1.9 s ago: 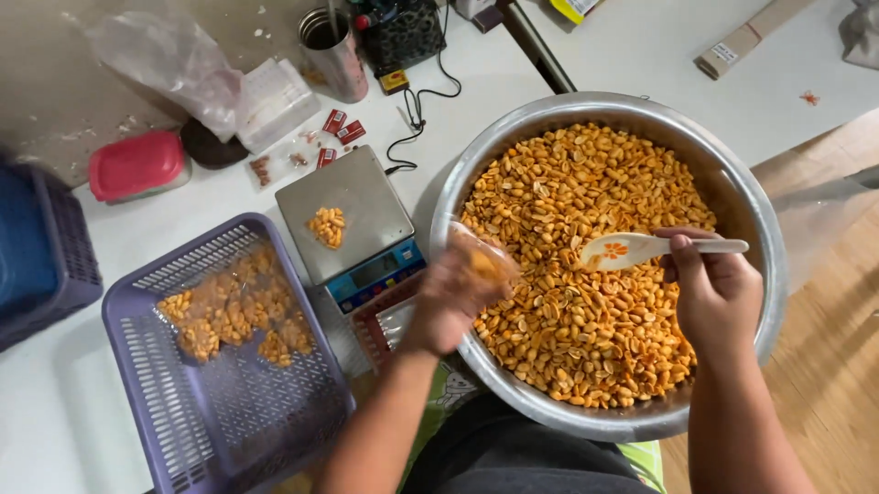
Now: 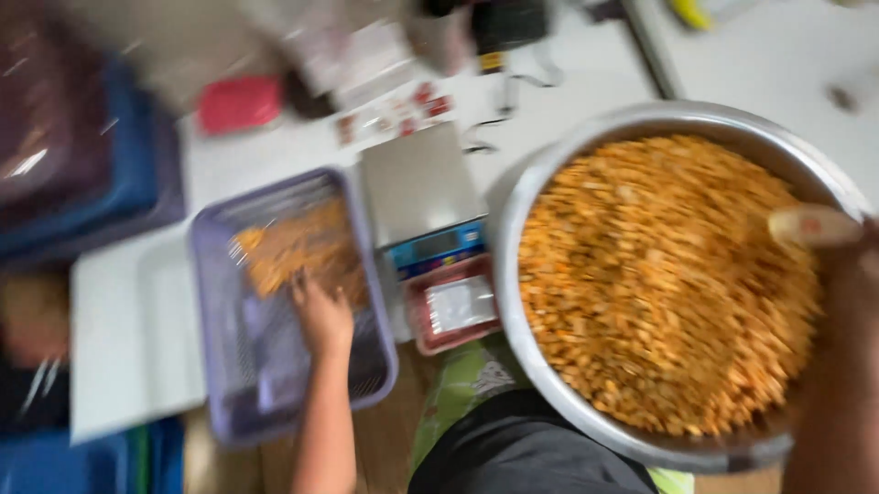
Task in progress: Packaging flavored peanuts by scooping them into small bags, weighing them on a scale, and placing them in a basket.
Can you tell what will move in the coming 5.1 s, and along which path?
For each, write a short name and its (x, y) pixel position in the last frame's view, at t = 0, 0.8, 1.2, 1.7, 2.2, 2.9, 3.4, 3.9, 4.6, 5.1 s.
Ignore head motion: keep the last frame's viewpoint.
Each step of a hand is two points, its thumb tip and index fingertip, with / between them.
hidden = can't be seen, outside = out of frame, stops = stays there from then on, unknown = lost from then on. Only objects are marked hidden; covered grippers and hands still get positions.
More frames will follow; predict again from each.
white plastic spoon with orange flower print: (824, 228) (752, 258) (688, 264) (749, 265) (750, 266) (707, 261) (680, 261) (656, 256) (721, 251) (708, 258)
small clear peanut bag: (313, 279) (309, 300) stops
small clear peanut bag: hidden (464, 280) (602, 300) (574, 263) (465, 179) (406, 208) (406, 208) (406, 208) (416, 207) (563, 290)
small clear peanut bag: hidden hidden hidden hidden hidden (452, 299) (541, 283) (583, 297) (410, 174) (410, 174)
left hand: (336, 289)/(304, 269) (453, 266)/(465, 266) (616, 321)/(608, 311) (576, 274)/(593, 254) (467, 186)/(468, 175) (458, 321)/(457, 299) (541, 293)/(547, 292) (593, 322)/(590, 299) (449, 221)/(410, 194) (576, 314)/(581, 308)
right hand: (852, 215)/(828, 213) (789, 247)/(765, 245) (725, 275)/(712, 262) (767, 263)/(751, 253) (785, 256)/(757, 254) (735, 249)/(716, 254) (712, 250)/(684, 249) (689, 245)/(666, 244) (750, 246)/(736, 243) (744, 250)/(721, 247)

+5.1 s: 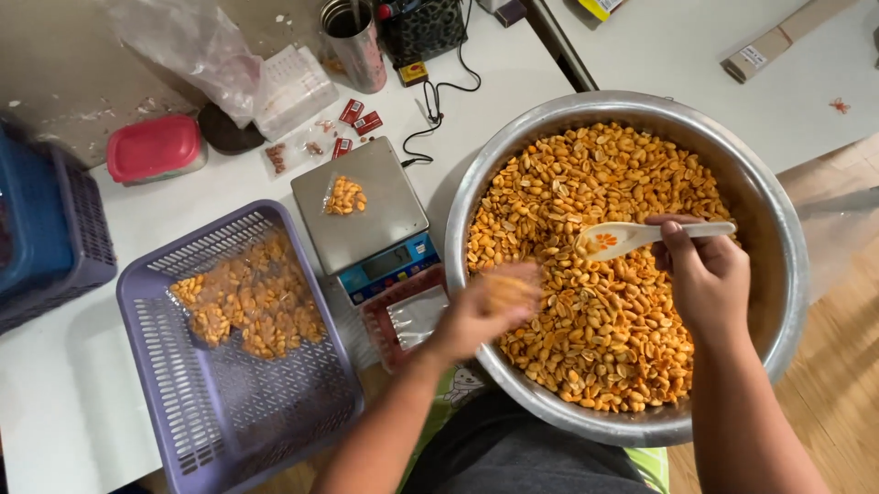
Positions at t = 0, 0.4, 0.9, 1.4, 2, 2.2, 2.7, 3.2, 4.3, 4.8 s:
white plastic spoon with orange flower print: (640, 236) (630, 248) (669, 243) (688, 256) (702, 261) (706, 262) (700, 262) (664, 258) (689, 267) (687, 264)
small clear peanut bag: (508, 291) (540, 304) (421, 257) (337, 223) (337, 223) (337, 223) (367, 233) (399, 243) hidden (340, 217)
small clear peanut bag: (345, 196) (345, 196) (338, 197) (495, 268) (540, 316) (543, 313) (343, 187) (339, 192) (329, 181) (222, 349)
left hand: (528, 310)/(530, 304) (557, 326)/(554, 263) (371, 236)/(374, 219) (463, 252)/(471, 259) (533, 289)/(543, 300) (533, 291)/(542, 296) (353, 180)/(350, 176) (369, 244)/(370, 236) (392, 215)/(339, 176) (234, 327)/(231, 327)
right hand: (669, 224)/(650, 224) (662, 237)/(643, 231) (708, 230)/(691, 227) (724, 246)/(709, 243) (743, 251)/(723, 246) (746, 250)/(725, 246) (741, 250)/(721, 246) (697, 248)/(680, 246) (731, 258)/(709, 252) unknown

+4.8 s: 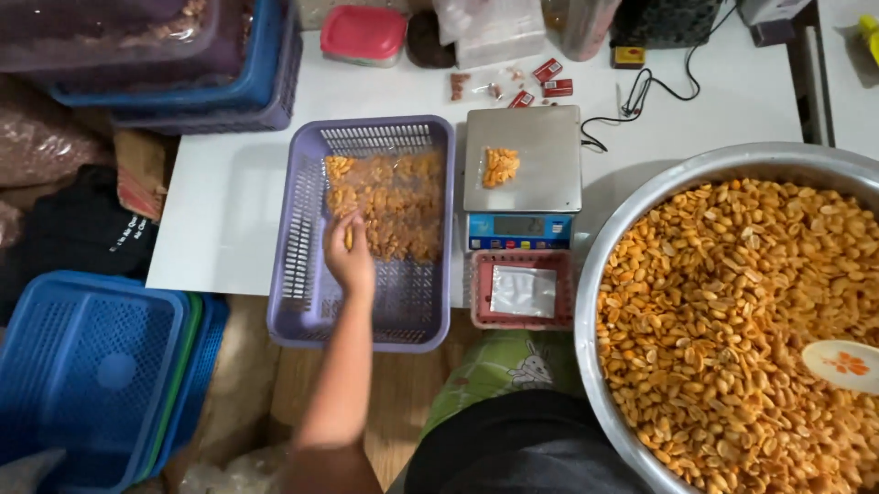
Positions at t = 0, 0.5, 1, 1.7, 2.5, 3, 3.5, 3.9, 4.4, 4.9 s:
white plastic spoon with orange flower print: (878, 399) (876, 395) (875, 390) (805, 344) outside outside outside outside (815, 348) (818, 335)
small clear peanut bag: (500, 166) (500, 166) (500, 166) (500, 166) (513, 183) (345, 246) (345, 236) stops
small clear peanut bag: (349, 236) (361, 250) (361, 250) (361, 250) (361, 250) hidden hidden hidden hidden hidden
small clear peanut bag: hidden hidden (523, 294) (690, 352) (492, 156) (504, 183) stops
small clear peanut bag: hidden hidden hidden hidden hidden hidden hidden (522, 292) (648, 323) (690, 322)
left hand: (365, 223)/(363, 221) (463, 241)/(460, 216) (508, 301)/(526, 287) (706, 375)/(694, 363) (533, 194)/(506, 153) (357, 245)/(348, 229) (437, 240)/(433, 215) (504, 309)/(513, 292) (646, 322)/(652, 324) (667, 331)/(686, 314)

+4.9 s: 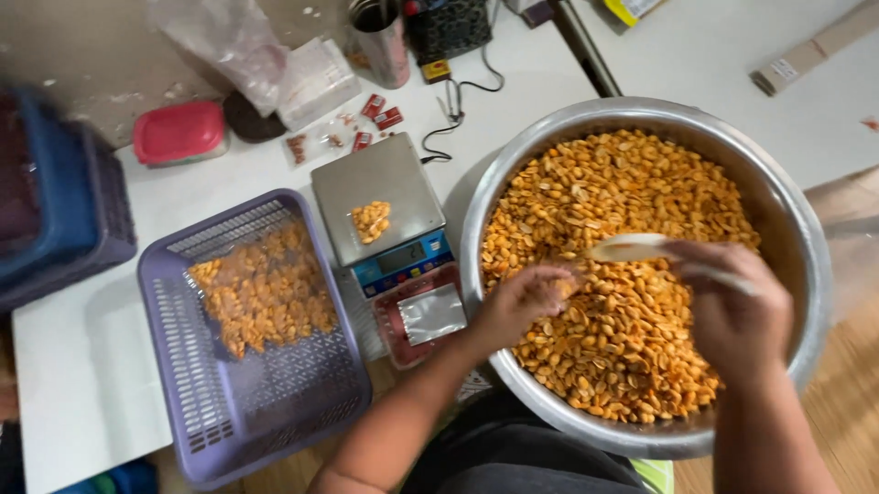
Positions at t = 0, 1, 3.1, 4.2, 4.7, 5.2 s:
white plastic spoon with orange flower print: (652, 248) (724, 264) hidden (623, 277) (705, 197) (686, 248)
small clear peanut bag: (371, 221) (476, 267) hidden hidden hidden hidden
small clear peanut bag: (560, 281) (327, 346) stops
small clear peanut bag: hidden hidden (432, 305) (581, 299) (568, 279) (387, 210)
left hand: (553, 294)/(561, 272) (462, 258)/(462, 248) (416, 307)/(415, 294) (584, 311)/(582, 307) (552, 267)/(571, 262) (430, 256)/(418, 242)
right hand: (697, 267)/(673, 254) (771, 265)/(750, 256) unknown

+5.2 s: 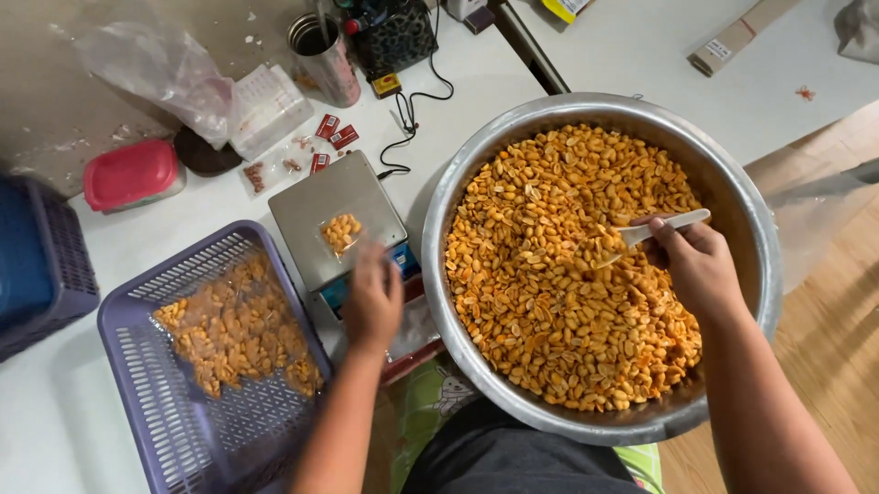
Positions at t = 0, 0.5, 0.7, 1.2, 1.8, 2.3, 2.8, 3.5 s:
white plastic spoon with orange flower print: (636, 235) (620, 231) (608, 237) (575, 249) (552, 260) (636, 232) (623, 241) (629, 231)
small clear peanut bag: (341, 232) (341, 232) (341, 232) (341, 232) (341, 232) (341, 232) (377, 245) (541, 364)
small clear peanut bag: hidden (415, 320) (387, 294) (468, 305) (508, 304) (330, 201) (311, 213) (311, 213)
left hand: (393, 271)/(379, 259) (388, 313)/(399, 316) (386, 286)/(395, 286) (479, 302)/(487, 306) (523, 321)/(521, 299) (339, 201)/(347, 196) (357, 239)/(356, 230) (543, 356)/(536, 316)
right hand: (658, 220)/(636, 226) (647, 217)/(625, 219) (633, 222)/(612, 225) (598, 233)/(577, 238) (582, 257)/(562, 255) (659, 228)/(647, 224) (654, 229)/(637, 228) (652, 226)/(636, 224)

